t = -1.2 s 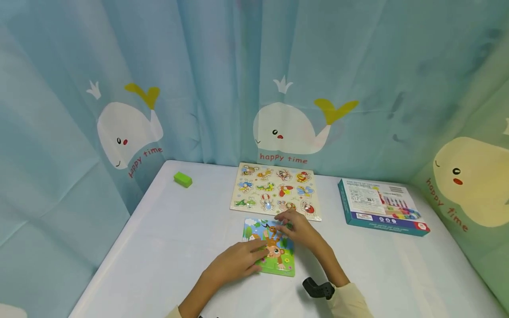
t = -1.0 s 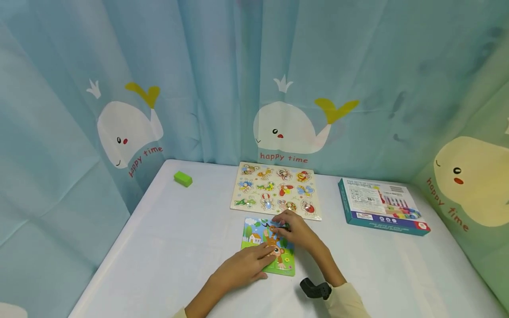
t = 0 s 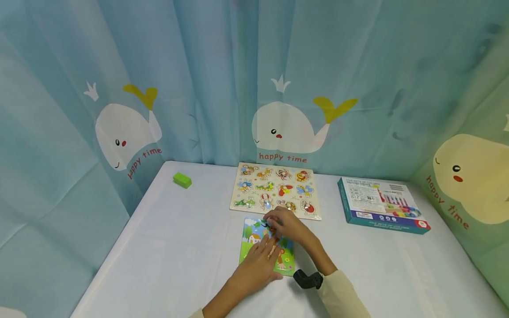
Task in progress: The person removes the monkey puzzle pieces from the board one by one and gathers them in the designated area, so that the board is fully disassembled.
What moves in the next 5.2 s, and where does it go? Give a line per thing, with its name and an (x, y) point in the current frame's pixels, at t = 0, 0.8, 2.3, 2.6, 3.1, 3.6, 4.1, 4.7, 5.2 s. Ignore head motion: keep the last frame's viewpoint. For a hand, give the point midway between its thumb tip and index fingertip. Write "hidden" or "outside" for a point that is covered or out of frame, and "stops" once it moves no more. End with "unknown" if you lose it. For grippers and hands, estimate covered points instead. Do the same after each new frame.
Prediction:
jigsaw corner piece with cloud and green tree: (252, 228) (252, 228) (251, 224) (253, 225) (255, 223) (258, 221) (274, 220) (313, 232) (308, 233)
right hand: (276, 221) (263, 223) (259, 219) (261, 222) (264, 220) (267, 215) (286, 211) (326, 226) (323, 229)

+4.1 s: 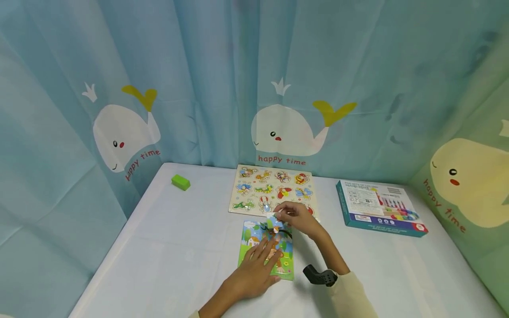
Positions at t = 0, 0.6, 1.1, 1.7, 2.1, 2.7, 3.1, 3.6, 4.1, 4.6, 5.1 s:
jigsaw corner piece with cloud and green tree: (274, 223) (312, 235) (308, 236) (307, 237) stops
right hand: (285, 214) (325, 229) (322, 231) (323, 232) (323, 232) (323, 232) (323, 231) (321, 225) (289, 223) (272, 227) (268, 227)

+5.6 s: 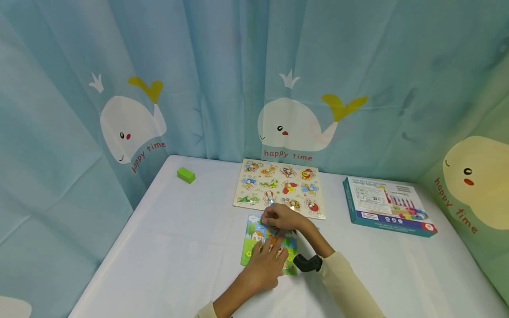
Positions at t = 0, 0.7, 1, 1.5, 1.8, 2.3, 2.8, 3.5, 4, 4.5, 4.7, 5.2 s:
jigsaw edge piece with monkey tail on branch: (270, 229) (269, 230) (269, 228) (269, 228) (270, 226) (274, 223) (283, 219) (329, 224) (339, 237) stops
right hand: (273, 223) (272, 223) (274, 223) (279, 222) (281, 221) (284, 215) (295, 213) (344, 219) (355, 231) (355, 234) stops

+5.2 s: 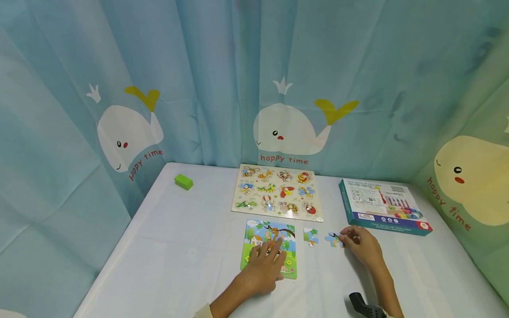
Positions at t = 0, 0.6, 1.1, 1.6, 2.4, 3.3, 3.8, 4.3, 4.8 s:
right hand: (351, 236) (345, 240) (345, 239) (335, 222) (291, 235) (289, 237) (288, 235) (289, 234) (292, 227)

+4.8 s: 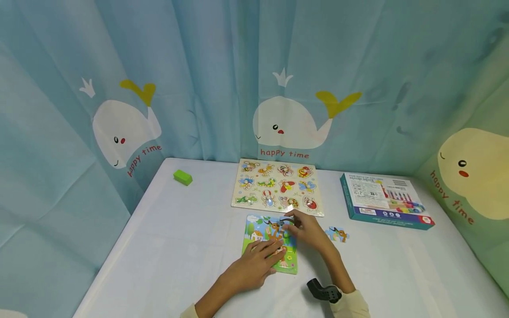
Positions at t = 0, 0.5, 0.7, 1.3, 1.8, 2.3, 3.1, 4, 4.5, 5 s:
jigsaw corner piece with branch tip and sky: (288, 223) (303, 217) (313, 217) (361, 236) stops
right hand: (293, 223) (310, 212) (324, 211) (374, 230) (375, 232) (377, 233) (376, 235) (377, 235) (377, 231) (347, 217)

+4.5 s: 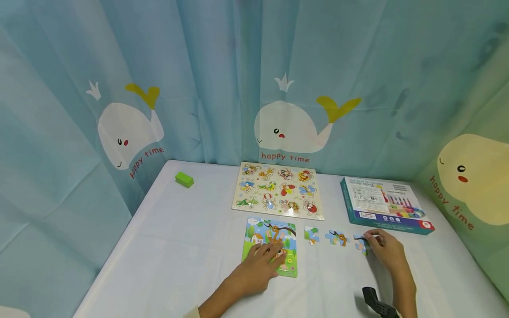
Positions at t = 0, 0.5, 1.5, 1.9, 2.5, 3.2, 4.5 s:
right hand: (377, 234) (347, 220) (275, 230) (272, 231) stops

